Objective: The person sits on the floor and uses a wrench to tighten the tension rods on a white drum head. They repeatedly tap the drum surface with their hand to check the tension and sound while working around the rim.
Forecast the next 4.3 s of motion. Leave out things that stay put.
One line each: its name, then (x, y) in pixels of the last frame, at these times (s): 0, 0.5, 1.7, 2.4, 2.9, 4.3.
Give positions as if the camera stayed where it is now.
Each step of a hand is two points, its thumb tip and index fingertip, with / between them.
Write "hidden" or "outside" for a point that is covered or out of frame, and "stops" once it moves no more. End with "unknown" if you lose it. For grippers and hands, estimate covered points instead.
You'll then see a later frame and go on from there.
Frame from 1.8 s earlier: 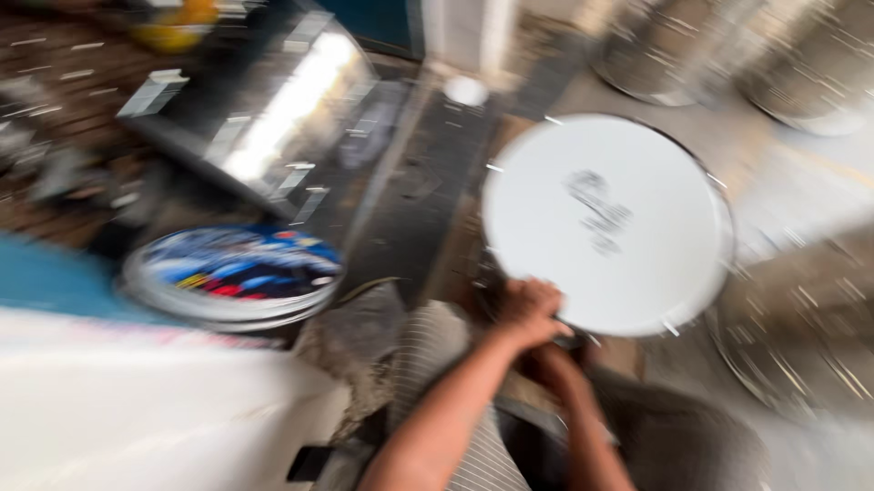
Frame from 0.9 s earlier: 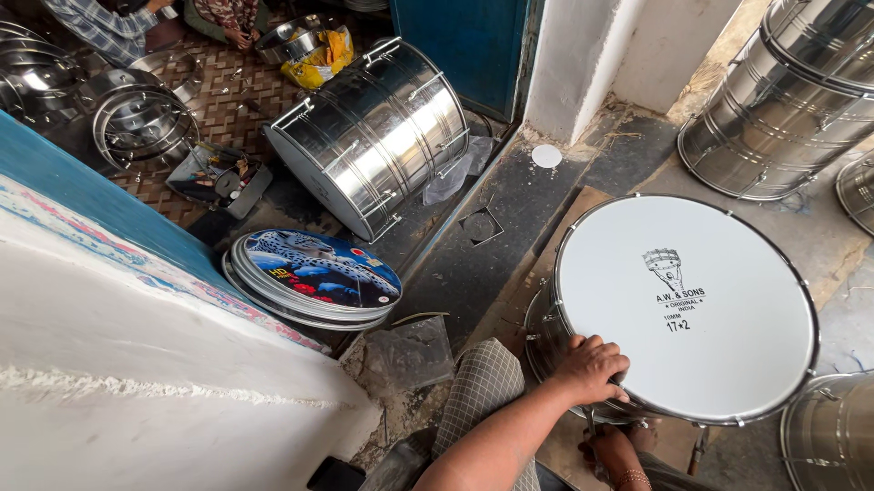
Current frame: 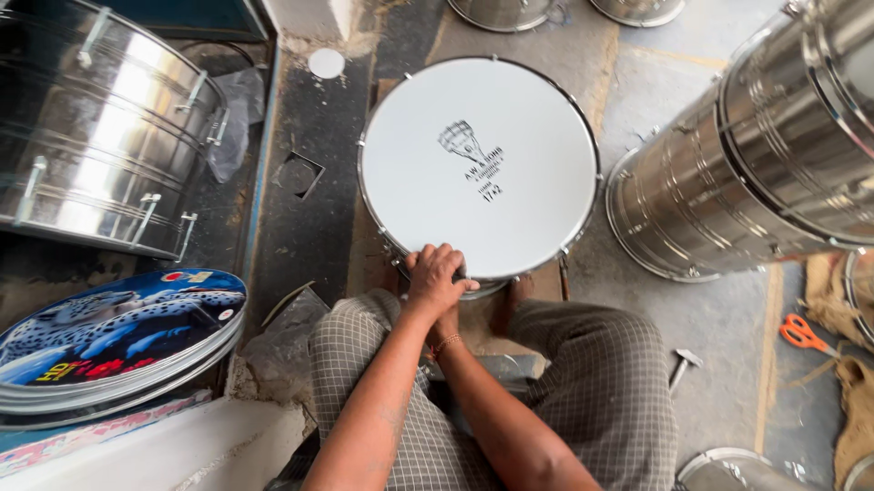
left hand: (478, 286)/(459, 267) (481, 281)/(464, 261) (502, 295)/(485, 273) (481, 298)/(463, 277) stops
right hand: (416, 296)/(428, 279) (477, 307)/(474, 303) (467, 292)/(465, 287) (454, 326)/(450, 323) (430, 295)/(428, 284) (448, 322)/(446, 315)

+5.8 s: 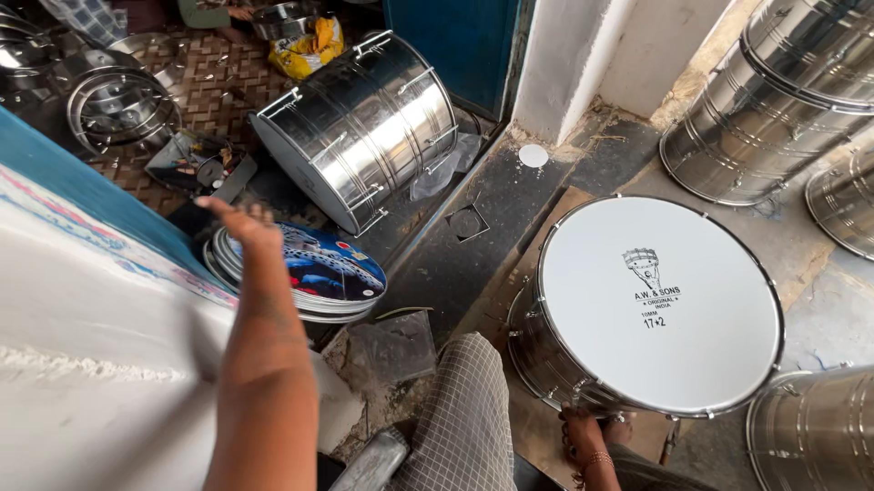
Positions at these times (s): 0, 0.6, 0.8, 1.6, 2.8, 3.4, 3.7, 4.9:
small metal wrench: (567, 434) (543, 399) hidden hidden hidden hidden (555, 400) hidden
left hand: (189, 199)/(224, 194) (596, 374)/(596, 341) (598, 386)/(600, 349) (600, 380)/(598, 350) (600, 386)/(598, 354) (595, 383)/(593, 354) (595, 380)/(594, 351) (604, 391)/(602, 364)
right hand: (561, 396)/(555, 412) (540, 398)/(530, 397) (539, 375)/(528, 370) (535, 354)/(529, 348) (546, 369)/(550, 363) (558, 413)/(560, 408) (547, 401)/(541, 402) (580, 421)/(583, 414)

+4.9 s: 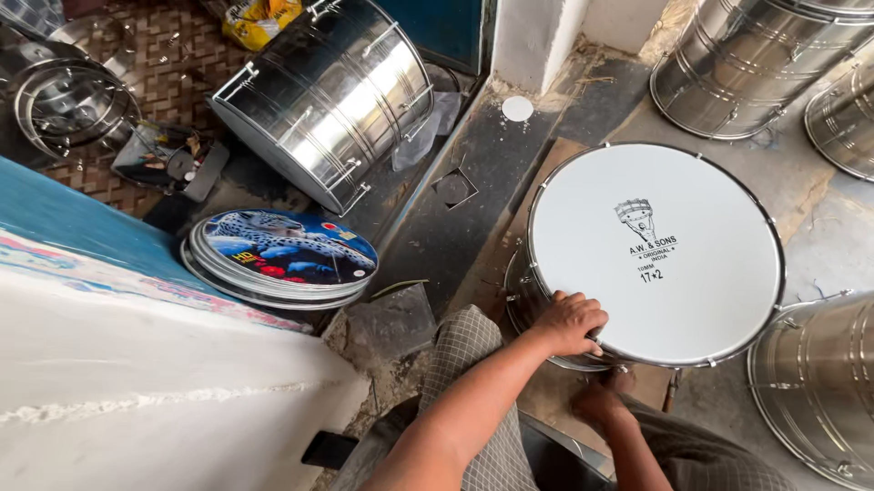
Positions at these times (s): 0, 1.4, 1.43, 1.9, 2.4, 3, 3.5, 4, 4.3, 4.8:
right hand: (577, 385)/(580, 377) (535, 337)/(532, 330) (536, 334)/(532, 326) (561, 340)/(548, 334) (559, 400)/(573, 390) (562, 379)/(577, 388) (565, 383)/(576, 392) (563, 385)/(574, 393) (563, 389)/(571, 398) (561, 387)/(569, 390)

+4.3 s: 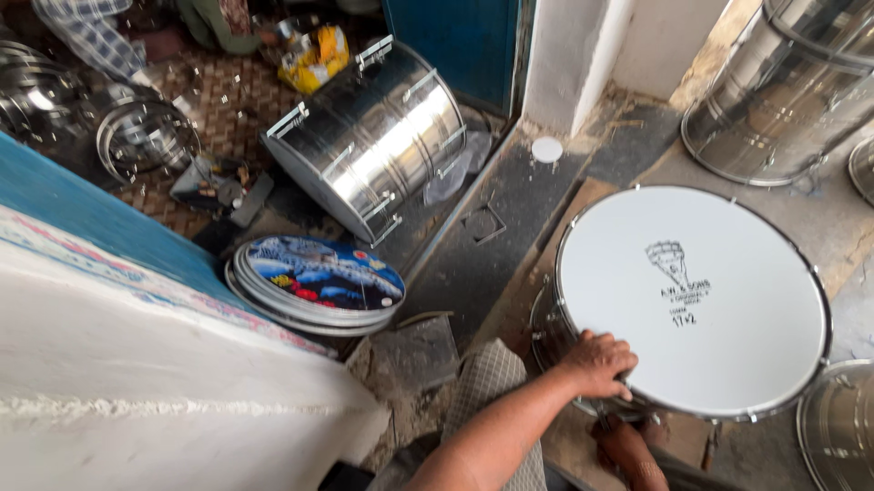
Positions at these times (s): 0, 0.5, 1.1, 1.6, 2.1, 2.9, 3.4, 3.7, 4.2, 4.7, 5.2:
small metal wrench: (604, 423) (606, 426) (605, 428) (602, 429) (604, 426) (589, 429) (589, 431) (590, 430) (606, 421) (642, 404) (602, 372)
left hand: (627, 403)/(622, 373) (627, 406)/(623, 374) (628, 407)/(623, 377) (625, 408)/(619, 378) (630, 406)/(624, 376) (622, 405)/(617, 375) (623, 405)/(617, 375) (621, 404)/(615, 374) (547, 250)/(548, 256) (528, 249)/(521, 256) (576, 293)/(569, 292)
right hand: (585, 425)/(593, 435) (583, 423)/(592, 427) (580, 429)/(592, 426) (580, 430)/(593, 438) (582, 429)/(595, 436) (584, 426)/(577, 422) (584, 423)/(578, 420) (582, 422)/(577, 420) (597, 428)/(598, 440) (624, 400)/(630, 415) (607, 392)/(600, 394)

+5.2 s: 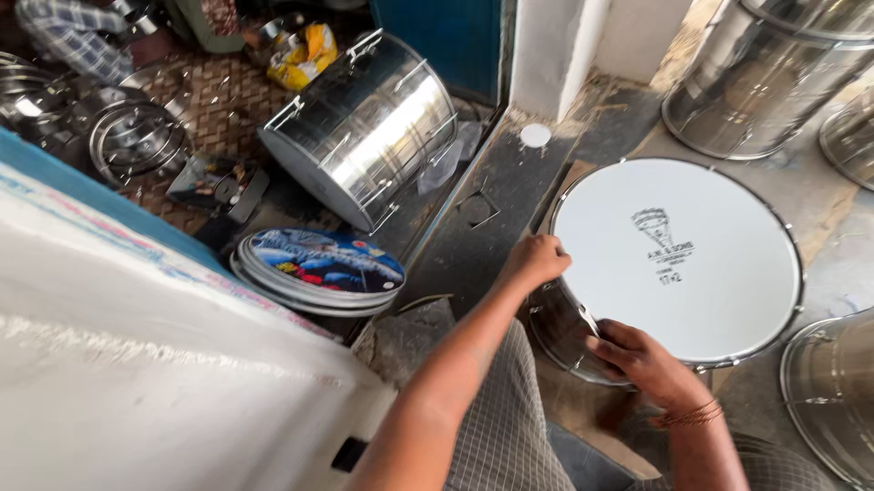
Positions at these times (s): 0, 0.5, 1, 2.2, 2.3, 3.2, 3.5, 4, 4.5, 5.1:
small metal wrench: (590, 323) (545, 396) (625, 321) hidden hidden (562, 368) hidden hidden hidden (601, 405)
left hand: (565, 257)/(558, 257) (582, 308)/(583, 284) (590, 303)/(591, 296) (604, 353)/(601, 323) (602, 350)/(603, 323) (603, 341)/(594, 313) (606, 343)/(598, 314) (612, 359)/(608, 333) (617, 363)/(612, 332) (620, 362)/(613, 331)
right hand: (594, 341)/(589, 345) (574, 420)/(558, 399) (627, 339)/(621, 348) (557, 346)/(560, 348) (583, 362)/(585, 368) (557, 368)/(549, 366) (551, 347)/(545, 344) (574, 349)/(570, 348) (599, 392)/(599, 377) (595, 400)/(587, 393)

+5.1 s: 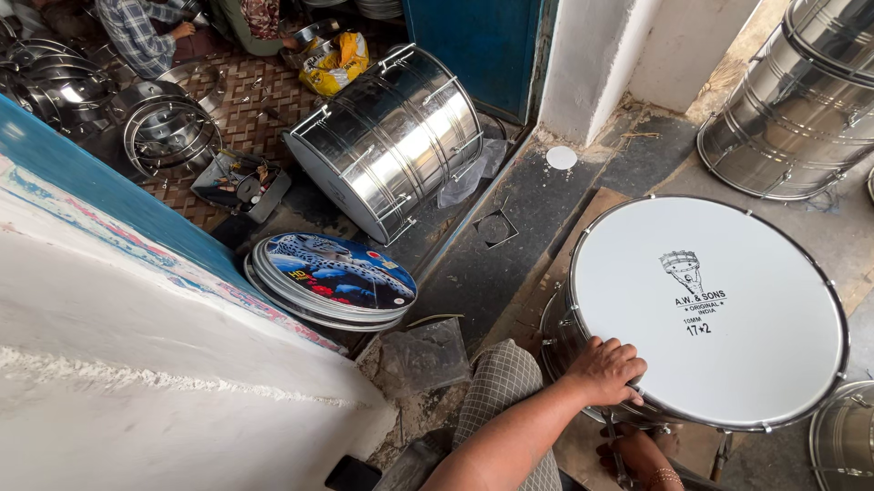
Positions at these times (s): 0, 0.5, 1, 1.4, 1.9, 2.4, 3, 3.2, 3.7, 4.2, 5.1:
small metal wrench: (615, 449) (613, 448) (607, 433) (595, 414) hidden hidden hidden hidden hidden hidden hidden
left hand: (640, 406)/(634, 373) (635, 403)/(630, 371) (634, 402)/(625, 370) (633, 395)/(625, 363) (626, 379)/(616, 349) (641, 411)/(644, 375) (640, 398)/(638, 366) (641, 398)/(637, 367) (638, 394)/(628, 362) stops
right hand: (608, 442)/(600, 434) (613, 426)/(605, 430) (603, 432)/(598, 425) (584, 420)/(581, 420) (566, 403)/(563, 402) (600, 373)/(605, 375) (590, 429)/(594, 433) (589, 421)/(598, 433) (600, 415)/(592, 410) (587, 385)/(584, 379) (552, 381)/(567, 362)

